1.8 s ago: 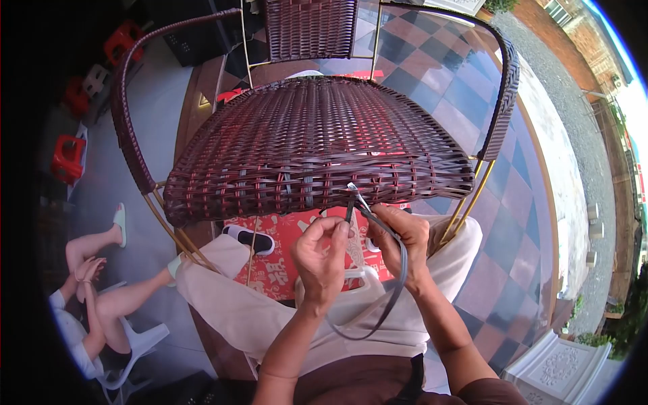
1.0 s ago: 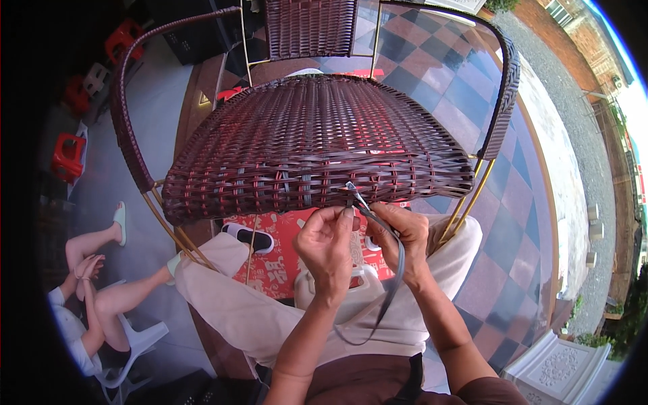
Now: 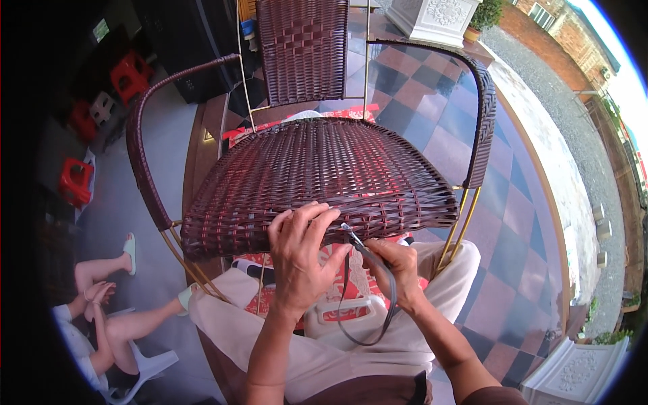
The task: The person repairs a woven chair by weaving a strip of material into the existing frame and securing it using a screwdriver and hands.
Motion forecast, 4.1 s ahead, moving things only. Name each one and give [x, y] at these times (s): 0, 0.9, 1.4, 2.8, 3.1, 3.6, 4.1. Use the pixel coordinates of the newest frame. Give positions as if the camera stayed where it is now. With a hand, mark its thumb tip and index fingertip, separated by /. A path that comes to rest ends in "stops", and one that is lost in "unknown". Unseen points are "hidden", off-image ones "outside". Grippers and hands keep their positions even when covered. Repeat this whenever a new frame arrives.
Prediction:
yellow and black screwdriver: [356, 241] [359, 256] hidden [338, 234] [352, 159] [356, 177] [359, 188]
dark plastic weaving strip: [383, 334] [385, 340] [390, 348] hidden [340, 226] [330, 161] [287, 159]
brown woven chair: [319, 172] [322, 176] [323, 177] [330, 182] [295, 189] [333, 186] [319, 186]
left hand: [343, 248]/[336, 213] [342, 245]/[334, 232] [330, 241]/[330, 232] [320, 235]/[324, 222] [335, 228]/[328, 217] [337, 208]/[328, 208] [311, 182]/[321, 175]
right hand: [365, 254]/[364, 246] [347, 259]/[346, 250] [343, 254]/[342, 254] [354, 241]/[350, 222] [353, 162]/[357, 148] outside/[447, 2] [346, 227]/[345, 220]

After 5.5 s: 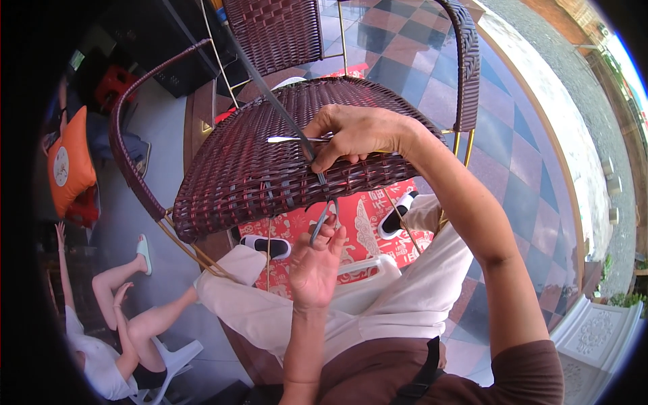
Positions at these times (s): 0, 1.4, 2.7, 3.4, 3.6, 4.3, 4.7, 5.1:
yellow and black screwdriver: [304, 140] [341, 146] [343, 145] [342, 145] [344, 144] [346, 138] stops
dark plastic weaving strip: [299, 134] [323, 153] [325, 161] [324, 165] stops
left hand: [314, 248]/[318, 243] [312, 242]/[314, 228] [317, 223]/[329, 238] [334, 244]/[336, 240] [337, 239]/[338, 237] [338, 246]/[340, 226] [347, 245]/[351, 222] [344, 241]/[349, 240]
right hand: [316, 173]/[321, 168] [321, 165]/[325, 162] [320, 163]/[326, 162] [321, 162]/[326, 162] [321, 161]/[323, 160] [323, 150]/[322, 149] stops

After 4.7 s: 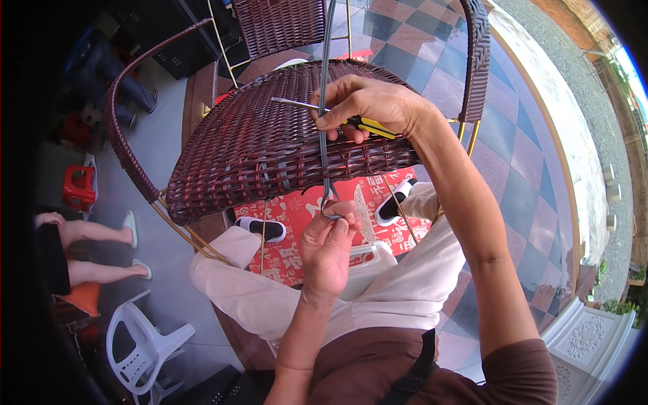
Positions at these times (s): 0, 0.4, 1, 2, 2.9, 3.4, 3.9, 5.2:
yellow and black screwdriver: [346, 117] [347, 119] [345, 119] [346, 118] [347, 119] [345, 119] [343, 116] [327, 104]
dark plastic weaving strip: [323, 144] [326, 146] [325, 147] [323, 142] [323, 140] [322, 139] [322, 139] [300, 99]
left hand: [342, 227]/[347, 204] [339, 224]/[344, 223] [299, 217]/[319, 204] [338, 219]/[330, 194] [294, 209]/[297, 201] [289, 217]/[296, 207] [304, 209]/[298, 173] [301, 145]/[314, 130]
right hand: [319, 130]/[320, 128] [321, 129]/[320, 128] [321, 129]/[318, 128] [321, 130]/[318, 130] [319, 128]/[325, 132] [318, 128]/[321, 131] [316, 125]/[319, 128] [285, 82]/[294, 90]

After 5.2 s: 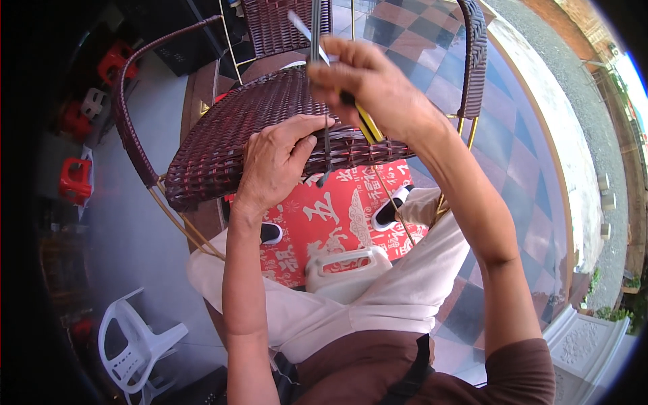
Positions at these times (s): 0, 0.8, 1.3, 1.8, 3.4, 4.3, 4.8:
yellow and black screwdriver: [344, 93] [346, 48] [429, 58] [455, 67] hidden [349, 312] [359, 256]
dark plastic weaving strip: [318, 86] [319, 74] [383, 78] [415, 74] [308, 190] [320, 282] [355, 210]
brown woven chair: [299, 122] [310, 116] [315, 117] stops
left hand: [311, 137]/[324, 123] [322, 151]/[335, 130] [320, 150]/[333, 131] [318, 154]/[333, 134] [274, 99]/[301, 127] [238, 91]/[269, 93] [301, 123]/[318, 136]
right hand: [306, 68]/[312, 78] [291, 27]/[294, 31] [393, 6]/[392, 23] [418, 15]/[414, 22] [345, 255]/[347, 255] [345, 300]/[335, 293] [416, 234]/[407, 196]

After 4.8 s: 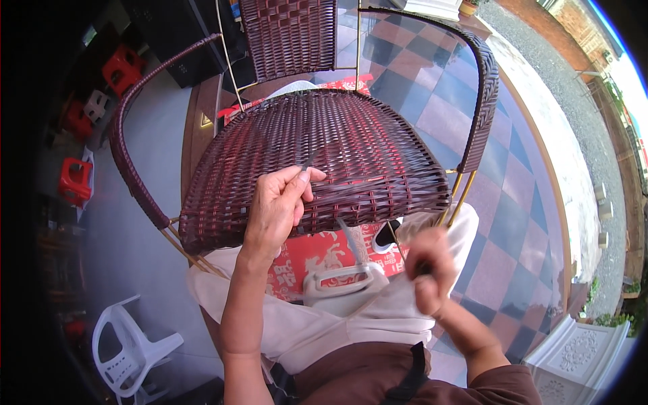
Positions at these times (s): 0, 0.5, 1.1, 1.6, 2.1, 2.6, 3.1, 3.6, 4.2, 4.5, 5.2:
yellow and black screwdriver: [358, 290] [371, 219] [364, 236] [361, 244] [362, 266] [353, 244] [349, 231] [348, 228] [345, 227] [347, 228] hidden
dark plastic weaving strip: [354, 253] [321, 323] [341, 335] [334, 356] [332, 365] [334, 341] [326, 335] [327, 327] [345, 250] [346, 244] [348, 320]
left hand: [304, 171]/[320, 182] [305, 205]/[314, 195] [317, 222]/[323, 229] [319, 236]/[325, 253] [321, 238]/[325, 256] [321, 240]/[325, 258] [322, 238]/[326, 260] [323, 235]/[335, 256] [301, 236]/[319, 237] [345, 242]/[346, 243] [344, 252]/[351, 257]
right hand: [408, 278]/[402, 243] [377, 236]/[363, 201] [382, 256]/[359, 220] [367, 254]/[357, 230] [358, 250]/[352, 229] [355, 253]/[352, 230] [355, 247]/[354, 226] [355, 247]/[352, 228] [355, 247]/[352, 226] [357, 248]/[353, 226] [350, 298]/[348, 275]

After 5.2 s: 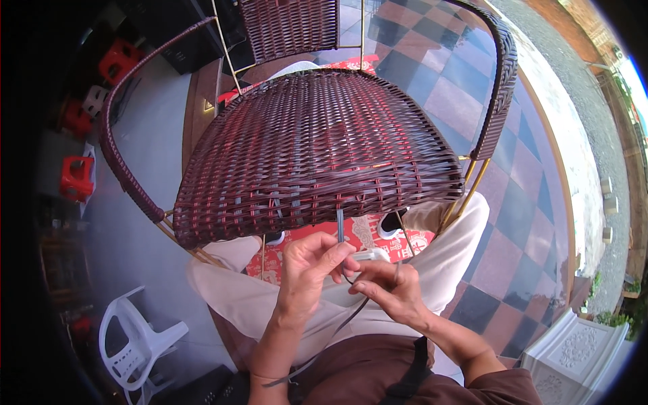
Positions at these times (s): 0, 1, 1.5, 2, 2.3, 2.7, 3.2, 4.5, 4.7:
yellow and black screwdriver: hidden [487, 245] [435, 278] [370, 309] [334, 328] [320, 318] [327, 308] [379, 307] hidden
dark plastic weaving strip: [349, 316] [407, 284] [323, 306] [315, 313] [295, 303] [275, 304] [272, 303] [334, 285] [327, 287]
left hand: [346, 244]/[353, 249] [358, 296]/[362, 290] [313, 330]/[316, 325] [276, 357]/[281, 355] [234, 352]/[239, 349] [227, 338]/[231, 333] [210, 330]/[213, 322] [281, 210]/[289, 219] [310, 212]/[317, 225]
right hand: [352, 292]/[350, 267] [478, 258]/[474, 252] [468, 242]/[462, 234] [339, 295]/[320, 285] [330, 309]/[293, 304] [313, 293]/[284, 290] [317, 291]/[300, 286] [360, 303]/[349, 297] [366, 302]/[360, 286]

